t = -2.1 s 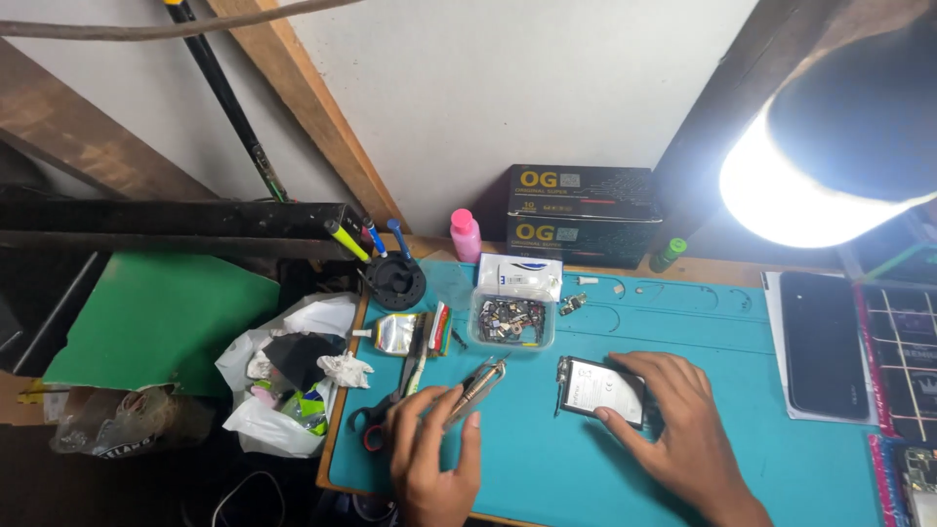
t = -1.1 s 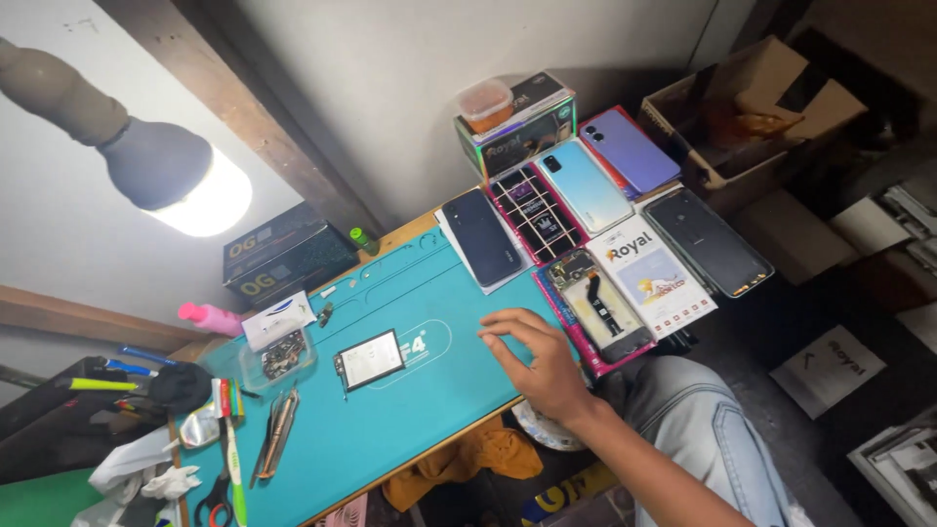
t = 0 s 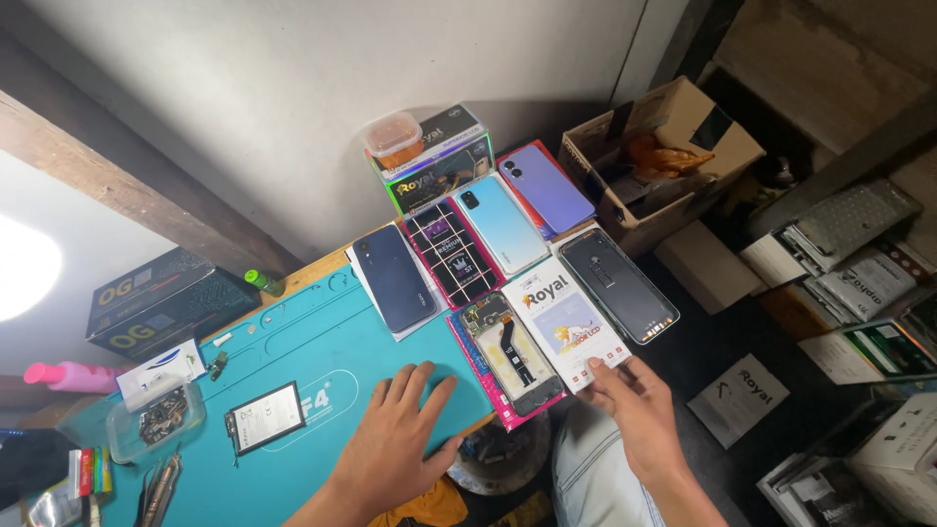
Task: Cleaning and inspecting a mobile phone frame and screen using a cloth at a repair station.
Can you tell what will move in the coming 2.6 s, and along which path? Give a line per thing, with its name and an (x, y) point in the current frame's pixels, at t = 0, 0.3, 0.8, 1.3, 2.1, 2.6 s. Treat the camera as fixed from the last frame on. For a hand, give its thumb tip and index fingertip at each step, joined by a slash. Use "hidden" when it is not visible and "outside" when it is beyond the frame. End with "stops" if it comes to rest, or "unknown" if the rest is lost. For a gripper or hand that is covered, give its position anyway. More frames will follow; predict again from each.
white Royal LCD package: (565, 322) (550, 337) (455, 401) (534, 340) (545, 309) (554, 323)
left hand: (464, 439)/(455, 386) (488, 410)/(462, 369) (457, 408)/(461, 385) (431, 388)/(445, 408) (429, 389)/(436, 414) (430, 396)/(436, 414)
right hand: (593, 363)/(594, 350) (581, 384)/(583, 366) (466, 452)/(494, 374) (519, 394)/(553, 337) (560, 359)/(560, 325) (582, 350)/(587, 320)

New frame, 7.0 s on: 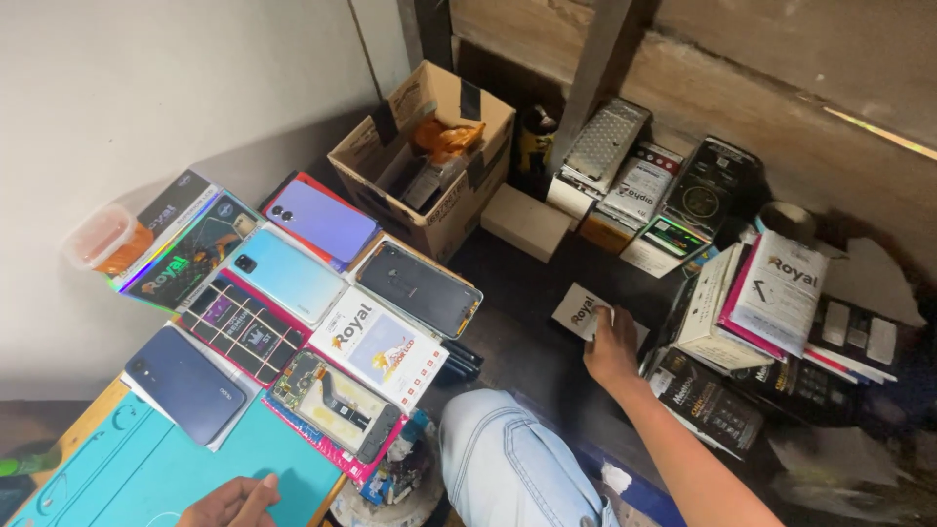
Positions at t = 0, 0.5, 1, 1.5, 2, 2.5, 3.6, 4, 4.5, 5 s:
white Royal LCD package: (378, 348) (378, 348) (538, 295) (572, 329) (580, 316) (585, 320) (591, 329) stops
white Royal sleeve with black mark: (593, 318) (582, 349) hidden hidden hidden hidden hidden hidden hidden hidden
opened phone frame on pink package: (335, 410) (335, 410) (335, 410) (335, 410) (335, 410) (335, 410) (374, 380) (377, 352) stops
right hand: (592, 345)/(595, 313) (454, 372)/(455, 393) (576, 350)/(592, 337) (593, 327)/(640, 299) (578, 346)/(585, 294) (588, 351)/(583, 300) (435, 388)/(436, 385) (440, 373)/(441, 368) (461, 405)/(456, 399) (415, 430)/(405, 421)

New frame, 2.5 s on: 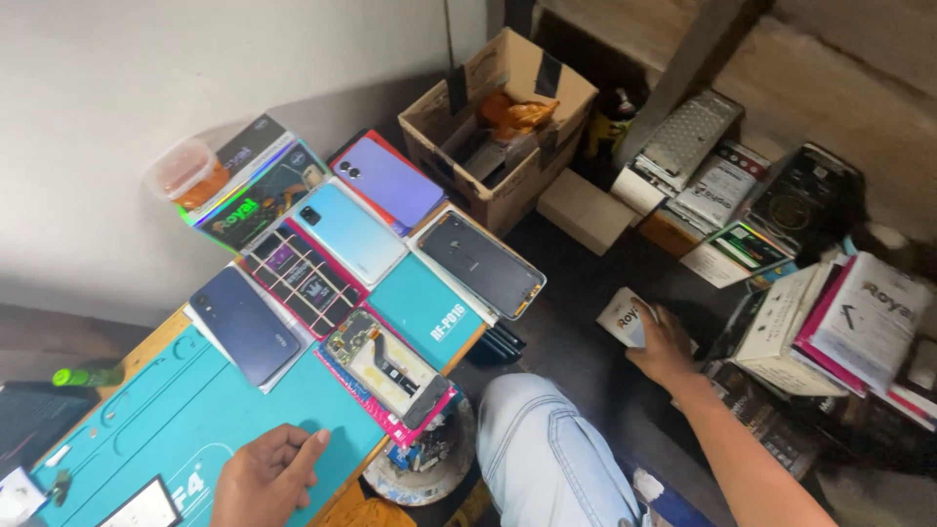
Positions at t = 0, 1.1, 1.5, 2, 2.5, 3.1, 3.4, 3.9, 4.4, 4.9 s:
opened phone frame on pink package: (385, 372) (428, 349) (435, 321) stops
black-screen smartphone: (302, 280) (302, 280) (302, 280) (302, 280) (306, 278) (281, 446) outside outside outside outside
rubber bands: (302, 280) (302, 280) (302, 280) (302, 280) (306, 274) (279, 448) outside outside outside outside
HX printed screen film: (302, 280) (302, 280) (302, 280) (302, 280) (306, 278) (281, 446) outside outside outside outside
left hand: (324, 432)/(321, 466) (376, 375)/(366, 349) (391, 347)/(380, 320) (355, 326)/(287, 250) (355, 325)/(285, 236) outside/(227, 418) outside outside outside outside
right hand: (631, 352)/(633, 299) (488, 366)/(486, 363) (494, 351)/(494, 347) (507, 387)/(501, 380) (462, 405)/(451, 394) (316, 352)/(292, 384) (263, 477)/(250, 501) outside outside outside

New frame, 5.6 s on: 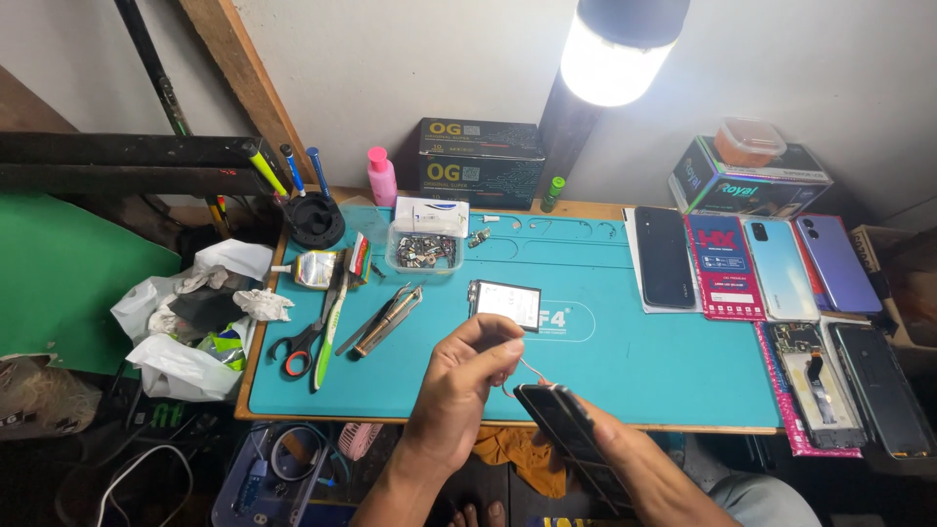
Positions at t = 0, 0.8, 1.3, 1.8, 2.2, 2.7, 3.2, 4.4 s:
black-screen smartphone: (575, 446) (617, 373) (669, 354) (696, 356) (617, 377) (580, 391) (576, 396) (605, 412)
rubber bands: (524, 372) (586, 417) (603, 412) (543, 385) (465, 387) (508, 372) (542, 379) (563, 383)
HX printed screen film: (575, 446) (617, 373) (669, 354) (696, 356) (617, 377) (580, 391) (576, 396) (605, 412)
left hand: (517, 347)/(518, 339) (586, 426)/(571, 431) (612, 425)/(606, 436) (558, 395)/(559, 410) (476, 387)/(469, 386) (535, 362)/(538, 363) (544, 360)/(550, 371) (541, 377)/(543, 389)
right hand: (597, 416)/(536, 398) (663, 327)/(586, 331) (736, 341)/(666, 308) (757, 328)/(684, 303) (674, 334)/(591, 327) (566, 381)/(556, 357) (563, 390)/(548, 365) (607, 377)/(565, 359)

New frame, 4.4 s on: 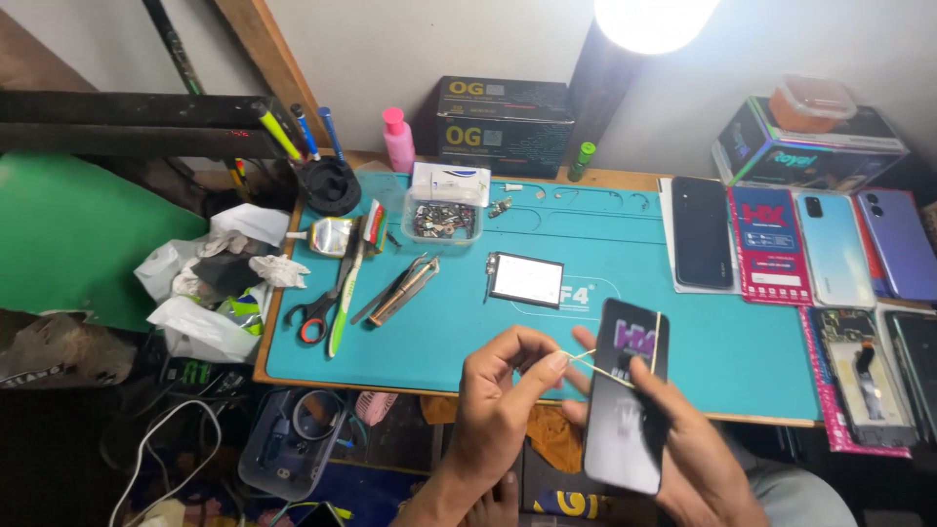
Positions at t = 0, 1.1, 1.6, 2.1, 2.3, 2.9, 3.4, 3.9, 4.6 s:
black-screen smartphone: (627, 395) hidden hidden hidden (556, 379) (626, 397) (690, 358) (767, 331) outside
rubber bands: (583, 365) outside outside hidden hidden hidden hidden hidden hidden
HX printed screen film: (627, 395) hidden hidden hidden (556, 379) (626, 397) (719, 360) (708, 381) (639, 507)
left hand: (560, 357)/(561, 370) outside outside (109, 317)/(115, 313) (413, 310)/(417, 296) (652, 308)/(655, 306) (696, 369)/(698, 372) (649, 409)/(655, 416) (643, 503)/(641, 492)

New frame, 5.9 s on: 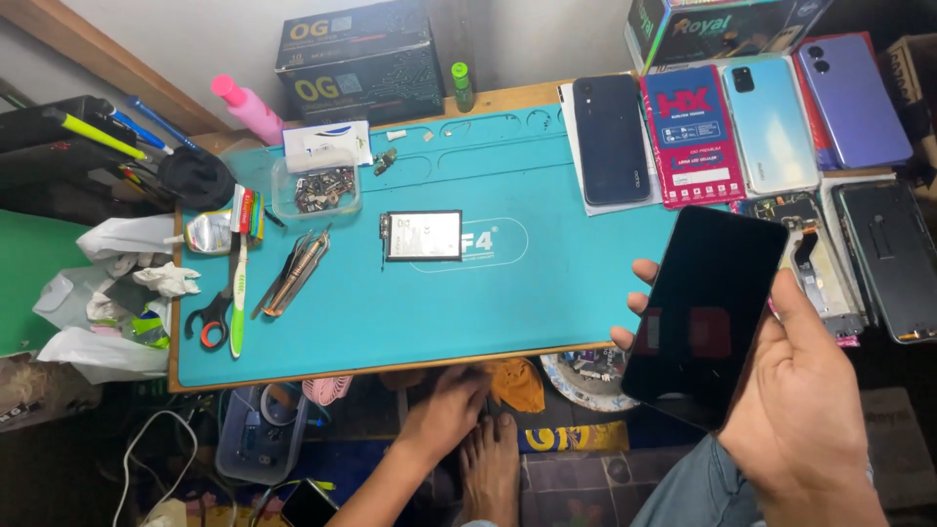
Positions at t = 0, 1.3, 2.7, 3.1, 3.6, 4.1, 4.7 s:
black-screen smartphone: (704, 316) (538, 370) (575, 428) (601, 410) (507, 408) (546, 381) (573, 336)
orange-yellow cloth: (512, 384) (469, 420) (461, 411) (473, 400) (435, 413) (437, 403) (473, 447)
left hand: (481, 386)/(477, 396) (452, 384)/(470, 372) (437, 435)/(452, 461) (433, 421)/(430, 438) (440, 421)/(435, 404) (440, 411)/(412, 398) (483, 396)/(496, 384)
right hand: (786, 266)/(689, 235) (492, 392)/(492, 366) (509, 417)/(518, 368) (515, 403)/(546, 354) (462, 469)/(463, 371) (489, 401)/(497, 337) (571, 293)/(551, 295)

